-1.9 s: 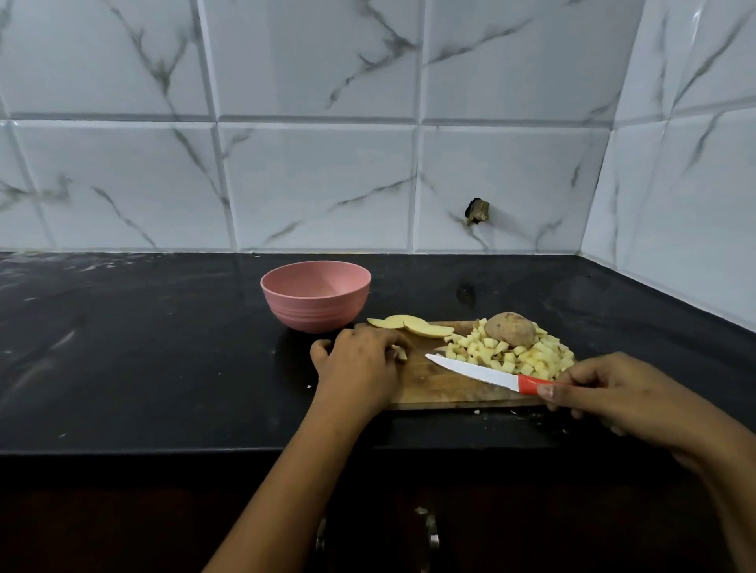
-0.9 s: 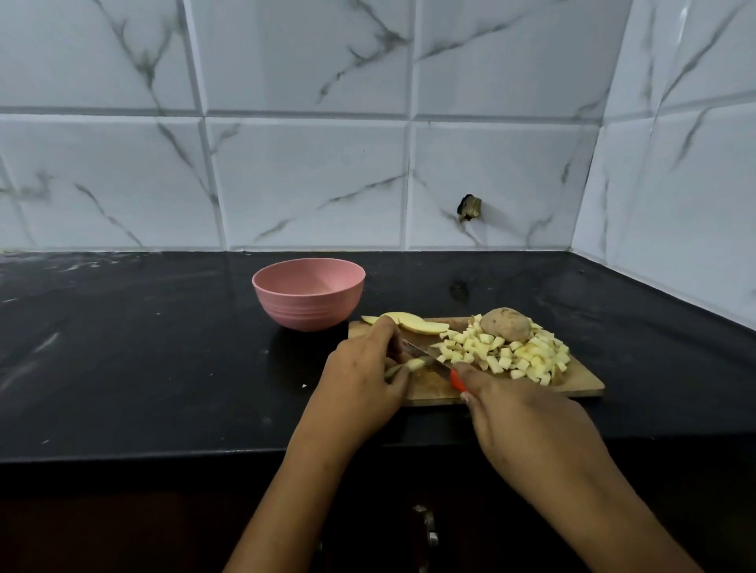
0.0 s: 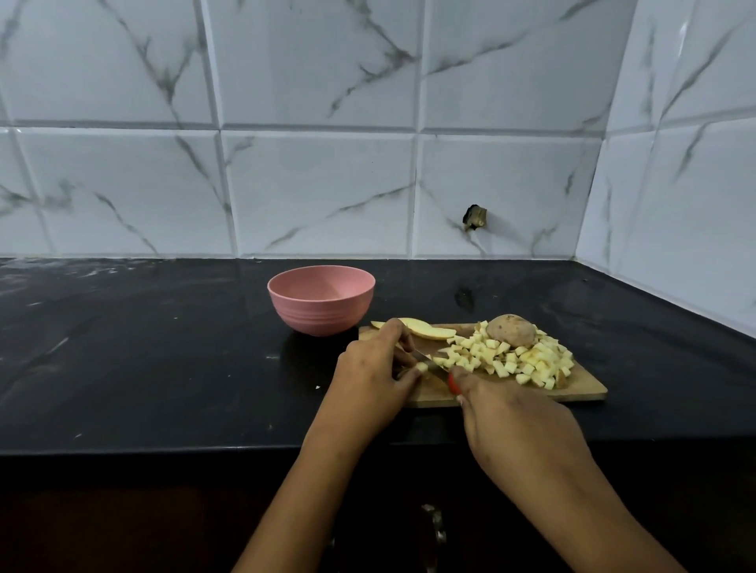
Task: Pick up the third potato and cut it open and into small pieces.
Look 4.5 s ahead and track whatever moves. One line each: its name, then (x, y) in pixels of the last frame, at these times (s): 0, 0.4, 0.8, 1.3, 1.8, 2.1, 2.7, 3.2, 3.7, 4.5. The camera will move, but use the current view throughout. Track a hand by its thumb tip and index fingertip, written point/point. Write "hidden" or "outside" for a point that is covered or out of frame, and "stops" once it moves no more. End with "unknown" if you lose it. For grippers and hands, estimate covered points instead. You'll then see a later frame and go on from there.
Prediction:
red-handled knife: (442, 373) (439, 378) (445, 371) (434, 376) (438, 385) (429, 373) (504, 358) (503, 372) (517, 362) (479, 377)
wide potato slice: (432, 332) (432, 332) (432, 332) (432, 332) (432, 332) (432, 332) (432, 332) (432, 332) (433, 335) (414, 343)
left hand: (424, 366)/(415, 348) (423, 372)/(413, 348) (423, 376)/(411, 351) (418, 374)/(404, 339) (407, 367)/(401, 337) (409, 368)/(398, 339) (420, 367)/(416, 344) (422, 323)/(427, 303) (434, 333)/(441, 326) (408, 323)/(395, 324)
right hand: (467, 386)/(446, 333) (467, 394)/(446, 337) (478, 397)/(454, 331) (462, 422)/(444, 348) (459, 413)/(442, 345) (461, 403)/(435, 342) (527, 359)/(504, 340) (521, 374)/(501, 353) (531, 368)/(508, 342) (499, 367)/(474, 333)

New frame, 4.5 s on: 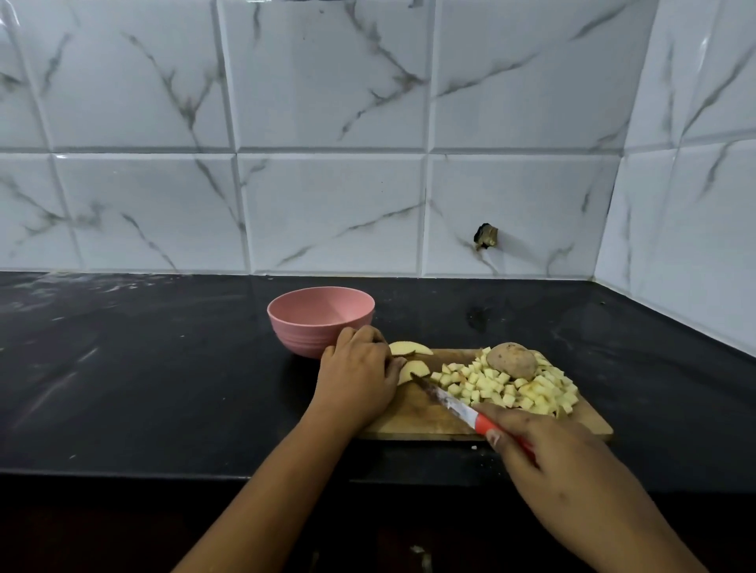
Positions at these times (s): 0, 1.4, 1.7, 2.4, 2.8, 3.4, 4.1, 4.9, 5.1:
red-handled knife: (468, 415) (411, 382) (415, 392) (482, 387) (488, 400) (492, 364) (461, 391) (441, 404) (442, 409)
wide potato slice: (410, 371) (405, 380) (410, 384) (415, 386) (415, 386) (418, 392) (420, 400) stops
potato strip with skin: hidden hidden hidden (390, 383) (389, 358) (392, 360) stops
left hand: (404, 351)/(392, 350) (411, 380)/(410, 370) (412, 382)/(405, 372) (399, 377)/(390, 368) (390, 342)/(393, 334) (418, 382)/(425, 374) (417, 388)/(412, 382) stops
right hand: (488, 406)/(465, 367) (439, 403)/(416, 350) (439, 419)/(421, 377) (501, 403)/(479, 369) (508, 405)/(488, 382) (515, 382)/(500, 361) (476, 416)/(469, 373) (460, 422)/(440, 361) (462, 415)/(446, 362)

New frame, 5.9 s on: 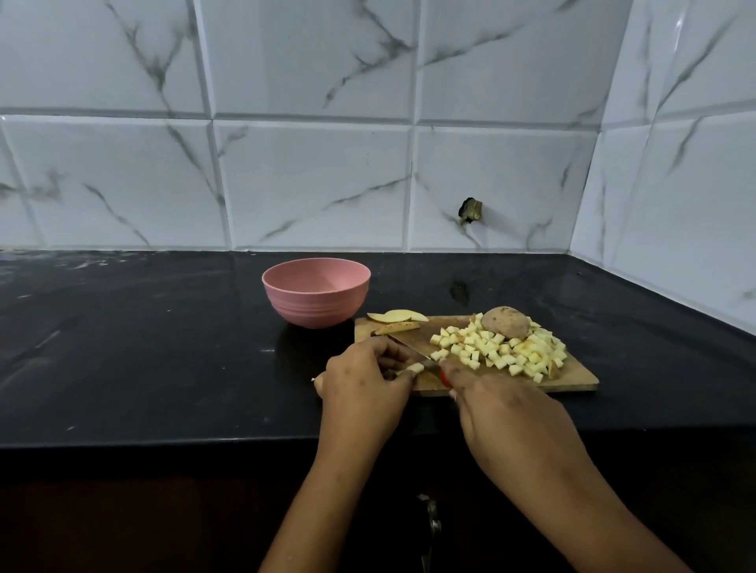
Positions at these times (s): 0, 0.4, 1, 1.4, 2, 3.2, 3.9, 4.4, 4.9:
red-handled knife: (436, 370) (431, 379) (430, 378) (436, 365) (417, 379) (469, 358) (434, 362) (433, 358) (427, 363)
potato strip with skin: (397, 328) (397, 328) (397, 328) (397, 328) (397, 328) (409, 335) (414, 364) (409, 366) (405, 368)
left hand: (422, 365)/(416, 355) (409, 370)/(409, 364) (408, 372)/(403, 371) (404, 365)/(399, 360) (400, 365)/(403, 363) (403, 334)/(411, 328) (410, 355)/(415, 350) (411, 354)/(408, 352) (405, 360)/(409, 359)
right hand: (455, 381)/(435, 324) (451, 398)/(430, 335) (448, 401)/(431, 335) (457, 380)/(439, 321) (435, 394)/(414, 337) (487, 350)/(471, 316) (451, 369)/(432, 319) (455, 365)/(432, 315) (449, 374)/(429, 318)

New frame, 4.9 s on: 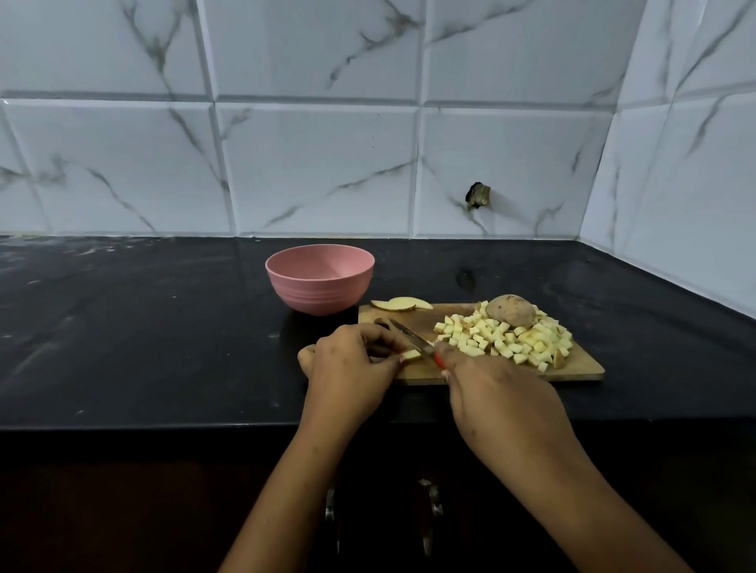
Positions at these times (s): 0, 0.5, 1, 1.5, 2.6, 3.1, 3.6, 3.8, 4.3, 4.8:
red-handled knife: (430, 351) (419, 352) (413, 359) (486, 333) (480, 340) (454, 356) (446, 352) (451, 343) (442, 351) (438, 351)
curved potato slice: (391, 305) (391, 305) (391, 305) (391, 305) (409, 324) (417, 348) stops
left hand: (408, 347)/(411, 347) (409, 346)/(400, 348) (401, 356)/(401, 349) (433, 332)/(425, 327) (410, 322)/(409, 311) (421, 344)/(426, 337) (422, 339)/(419, 334) (431, 338)/(410, 326) (421, 339)/(410, 327) (424, 337)/(417, 326)
right hand: (452, 362)/(433, 306) (443, 368)/(419, 307) (444, 397)/(415, 320) (509, 336)/(493, 295) (493, 343)/(481, 308) (471, 360)/(454, 311) (467, 363)/(446, 308) (473, 348)/(454, 298) (464, 359)/(440, 303) (464, 366)/(438, 309)

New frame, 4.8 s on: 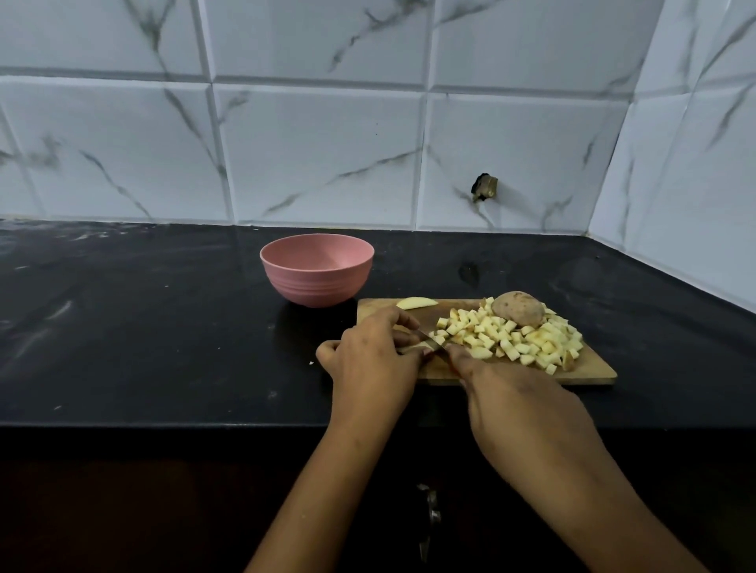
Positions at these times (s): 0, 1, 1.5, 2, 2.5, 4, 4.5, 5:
red-handled knife: (441, 351) (442, 354) (458, 351) (430, 349) (445, 362) (445, 352) (436, 357) (509, 325)
left hand: (426, 335)/(419, 323) (425, 353)/(424, 333) (408, 353)/(422, 325) (420, 341)/(414, 331) (433, 352)/(425, 352) (418, 345)/(417, 354) (408, 343)/(410, 352) (431, 330)/(431, 331)
right hand: (467, 367)/(442, 306) (460, 371)/(442, 311) (478, 352)/(458, 305) (461, 381)/(436, 312) (465, 369)/(447, 308) (469, 362)/(449, 306) (459, 373)/(435, 316) (528, 325)/(508, 307)

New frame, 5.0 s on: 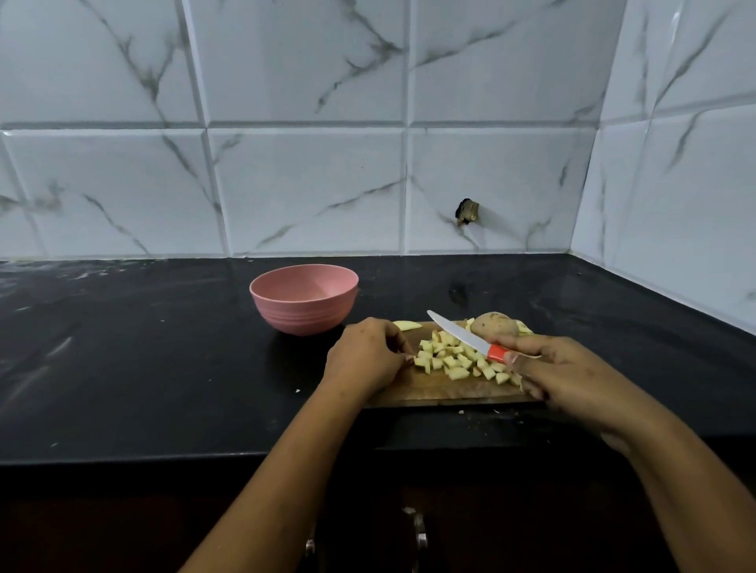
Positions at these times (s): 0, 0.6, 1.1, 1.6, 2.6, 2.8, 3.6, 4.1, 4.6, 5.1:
red-handled knife: (482, 346) (490, 344) (452, 374) (454, 351) (506, 285) (502, 275) (439, 273) (406, 300) (448, 303) (437, 374)
unpeeled potato half: (494, 326) (494, 326) (494, 326) (494, 326) (494, 326) (491, 328) (437, 302) (424, 326) stops
small potato wedge: (405, 325) (404, 326) (390, 330) (400, 342) (413, 356) (415, 344) (416, 359) (408, 349) (413, 354) (417, 364)
left hand: (413, 354)/(412, 355) (397, 328)/(407, 306) (382, 328)/(390, 314) (397, 325)/(395, 326) (410, 341)/(410, 336) (443, 344)/(413, 337) (421, 334)/(420, 337) (432, 351)/(416, 324) (421, 356)/(416, 341) (417, 360)/(414, 342)
right hand: (500, 345)/(480, 330) (510, 348)/(489, 327) (467, 369)/(441, 341) (471, 349)/(449, 315) (521, 312)/(488, 289) (484, 313)/(491, 294) (437, 309)/(432, 289) (426, 317)/(411, 315) (466, 308)/(449, 274) (446, 381)/(440, 339)

